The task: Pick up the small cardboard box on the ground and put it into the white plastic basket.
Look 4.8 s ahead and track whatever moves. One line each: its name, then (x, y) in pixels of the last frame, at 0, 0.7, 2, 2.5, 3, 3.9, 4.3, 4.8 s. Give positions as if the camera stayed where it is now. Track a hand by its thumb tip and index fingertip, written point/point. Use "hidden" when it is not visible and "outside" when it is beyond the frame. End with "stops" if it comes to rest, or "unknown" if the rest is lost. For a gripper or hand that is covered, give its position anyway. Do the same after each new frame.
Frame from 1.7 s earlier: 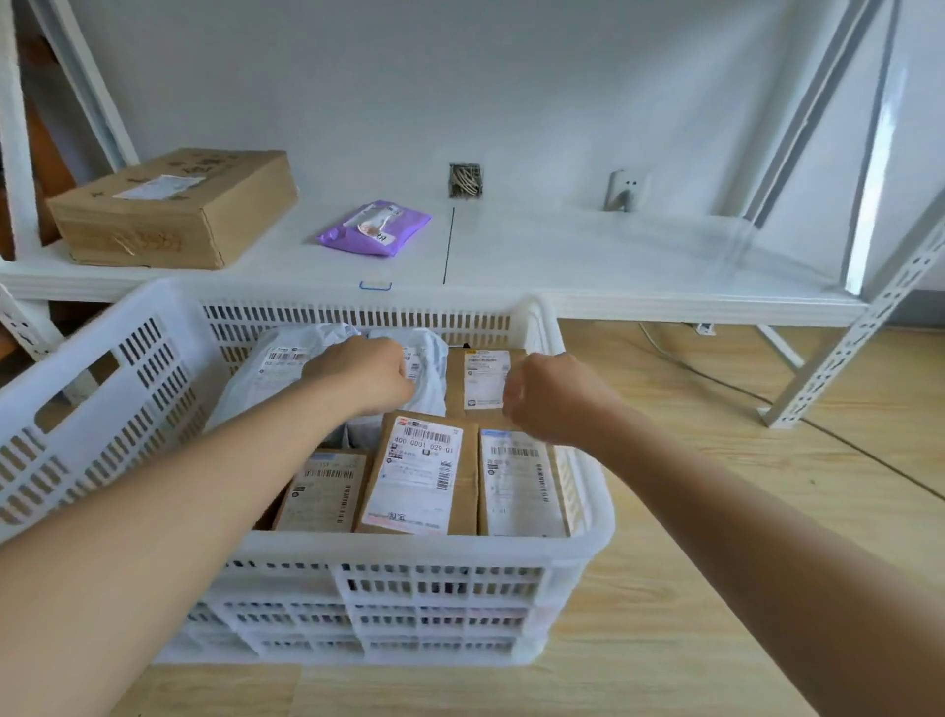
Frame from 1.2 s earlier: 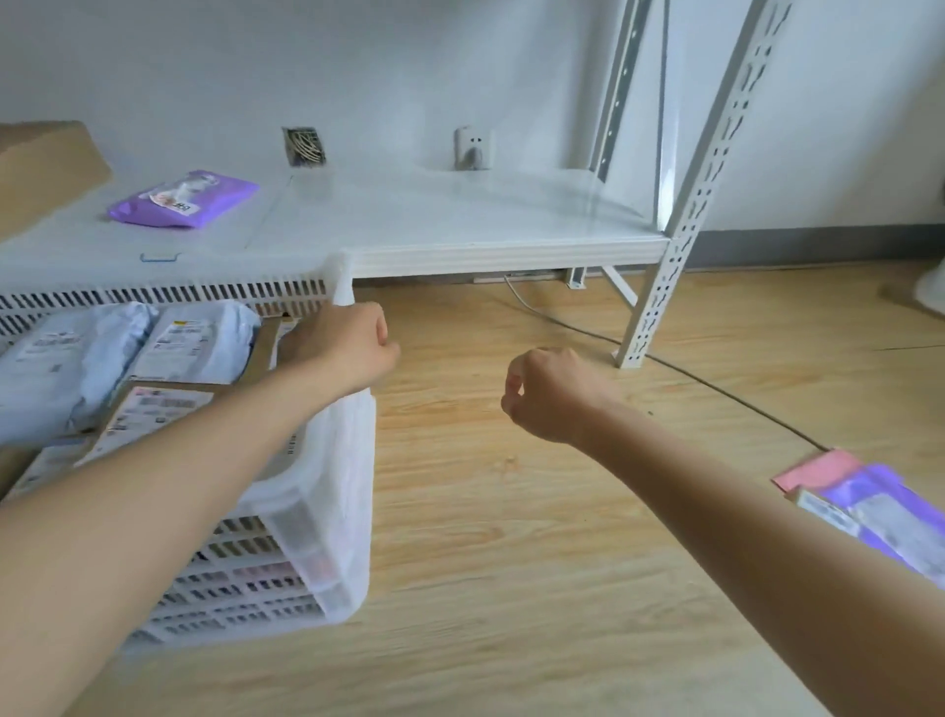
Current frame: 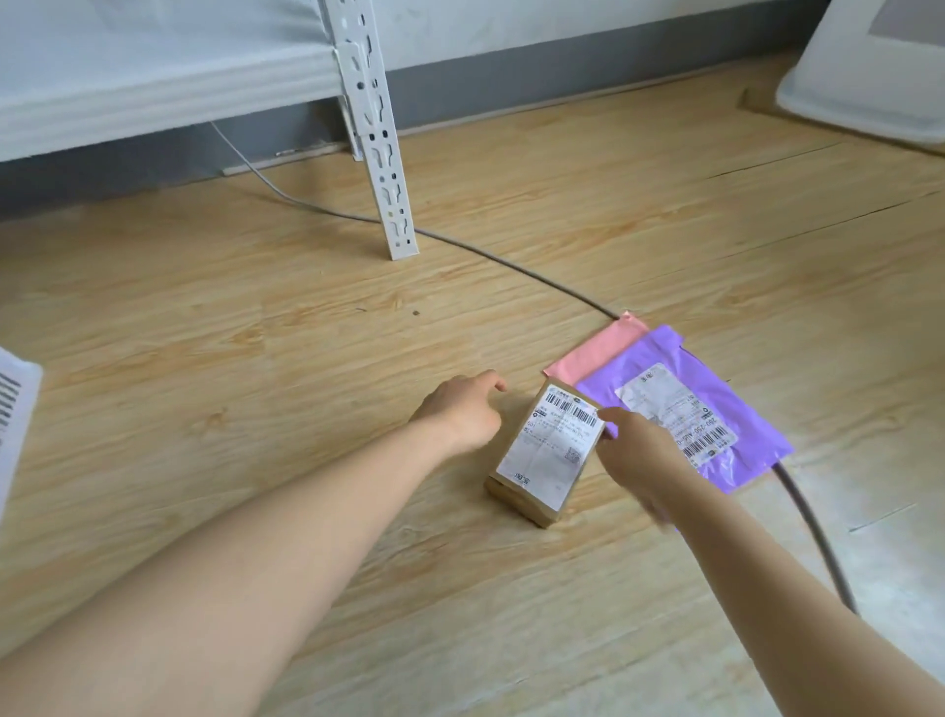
small cardboard box with white label: (546, 452) (526, 425) outside hidden hidden outside outside outside
left hand: (475, 409)/(506, 381) (504, 431)/(516, 379) outside outside outside outside outside unknown
right hand: (606, 439)/(593, 414) (556, 441)/(552, 388) outside outside outside outside outside unknown

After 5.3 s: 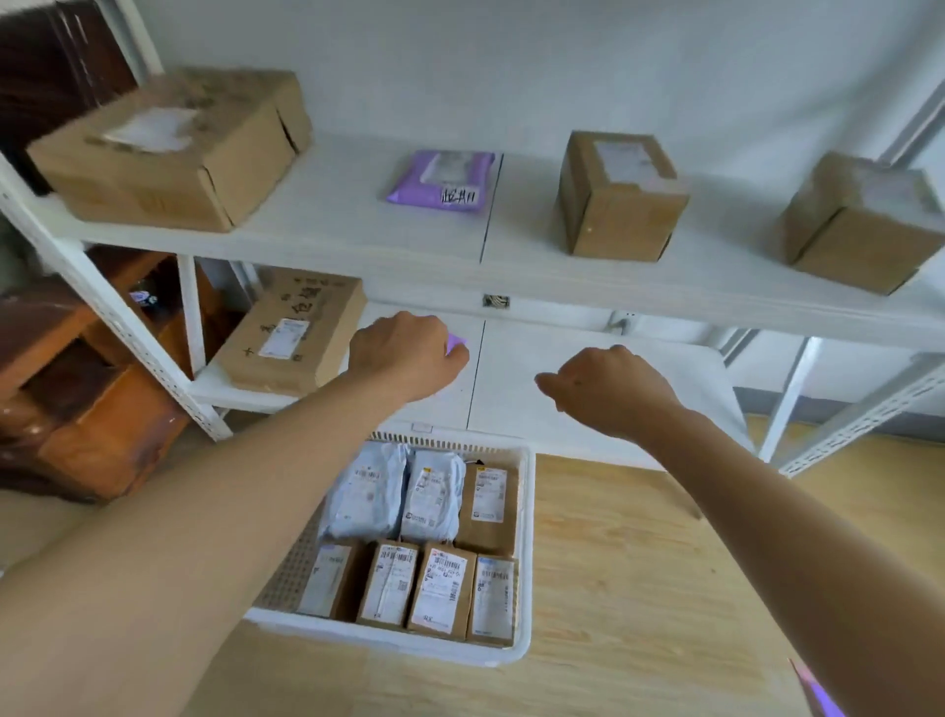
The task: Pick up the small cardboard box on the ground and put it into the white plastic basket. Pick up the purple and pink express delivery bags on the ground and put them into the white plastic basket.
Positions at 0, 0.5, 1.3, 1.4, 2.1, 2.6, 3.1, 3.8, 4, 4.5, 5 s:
purple delivery bag with white label: (820, 695) (820, 695) (820, 695) (820, 695) (820, 695) (820, 695) (820, 695) (820, 695) (820, 695) (820, 695) outside
left hand: (460, 339)/(431, 365) outside outside outside outside outside outside outside outside (861, 656)/(847, 636) outside/(821, 694)
right hand: (542, 371)/(562, 404) outside/(857, 18) unknown

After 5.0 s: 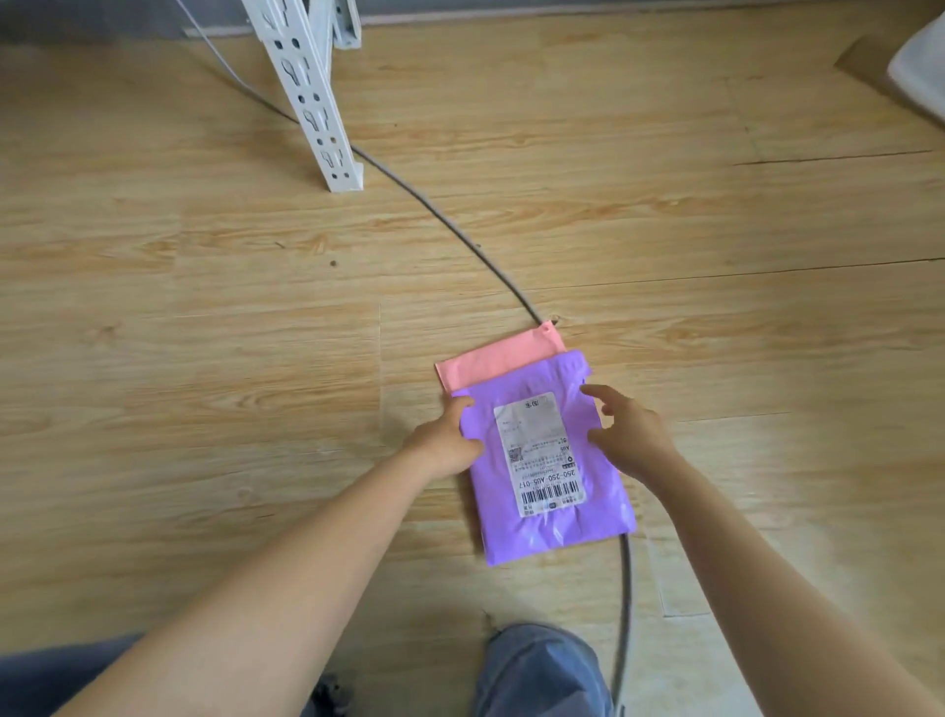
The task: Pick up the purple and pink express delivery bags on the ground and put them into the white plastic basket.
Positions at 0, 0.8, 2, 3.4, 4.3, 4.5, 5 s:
purple delivery bag with white label: (540, 455) (520, 446) hidden hidden hidden hidden hidden
right hand: (598, 434)/(580, 385) (564, 451)/(559, 396) unknown

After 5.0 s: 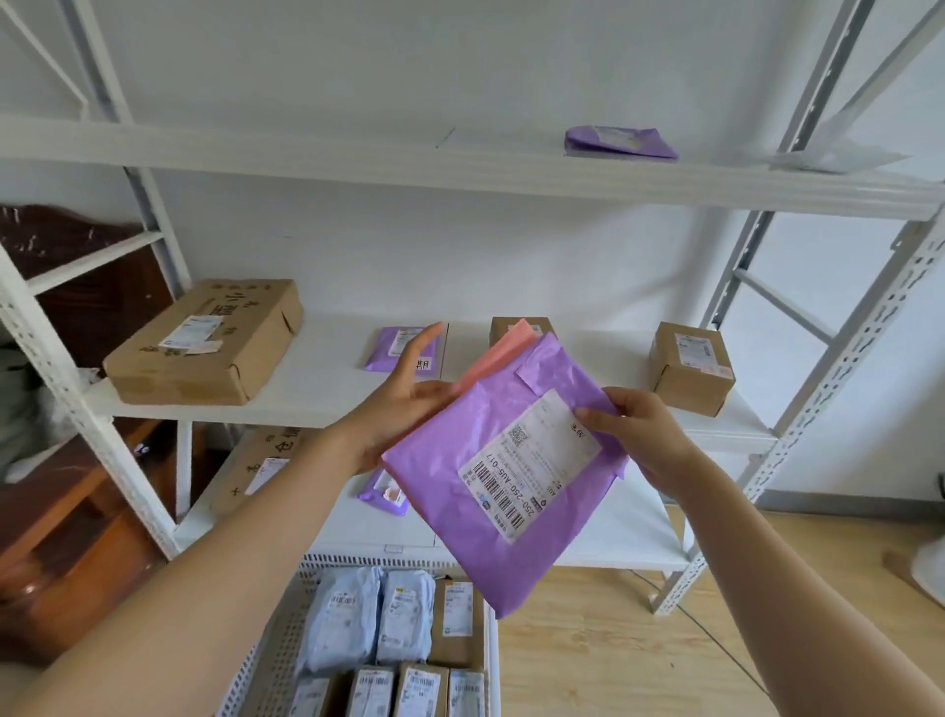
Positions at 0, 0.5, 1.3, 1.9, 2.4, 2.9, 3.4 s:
purple delivery bag with white label: (512, 469) (518, 538) (274, 578) (270, 608) (305, 569) (313, 606) (328, 610)
pink delivery bag: (498, 356) (493, 677) (263, 497) (330, 543) (358, 538) (354, 585) (364, 581)
left hand: (459, 381)/(444, 326) (432, 542)/(401, 430) (220, 565)/(201, 513) (283, 547)/(283, 477) (292, 571)/(298, 528) (298, 601)/(300, 568) (313, 616)/(320, 582)
right hand: (573, 418)/(569, 416) (590, 516)/(586, 506) (333, 569)/(338, 534) (326, 594)/(350, 525) (330, 557)/(373, 519) (342, 614)/(354, 595) (348, 612)/(364, 595)

